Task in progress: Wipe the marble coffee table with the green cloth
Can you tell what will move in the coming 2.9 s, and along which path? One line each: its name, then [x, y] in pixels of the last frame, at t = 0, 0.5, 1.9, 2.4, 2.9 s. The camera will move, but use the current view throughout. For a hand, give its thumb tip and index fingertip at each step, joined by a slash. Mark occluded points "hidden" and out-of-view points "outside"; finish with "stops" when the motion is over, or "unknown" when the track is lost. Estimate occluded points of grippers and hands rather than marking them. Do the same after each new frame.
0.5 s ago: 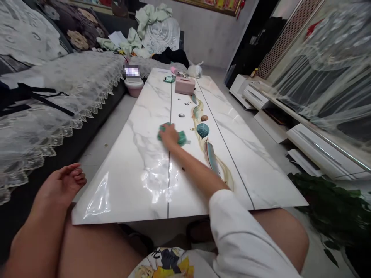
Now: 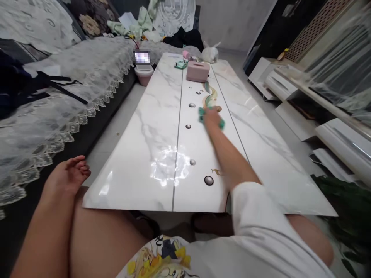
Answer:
green cloth: [212, 129] [245, 129] [285, 150] [153, 140] [257, 142]
left hand: [82, 163]/[81, 158] [105, 153]/[109, 153] [117, 151]/[122, 161] unknown

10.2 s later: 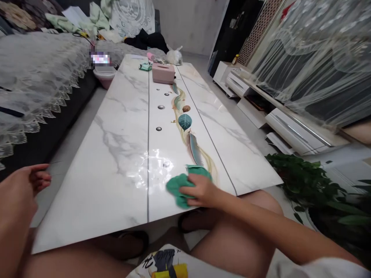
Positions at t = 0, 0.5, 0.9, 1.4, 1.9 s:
green cloth: [187, 185] [245, 174] [157, 188] [116, 172] [264, 163]
right hand: [182, 197]/[180, 192] [243, 177]/[237, 174] [149, 208]/[146, 199] [101, 177]/[99, 169] [265, 159]/[263, 157]

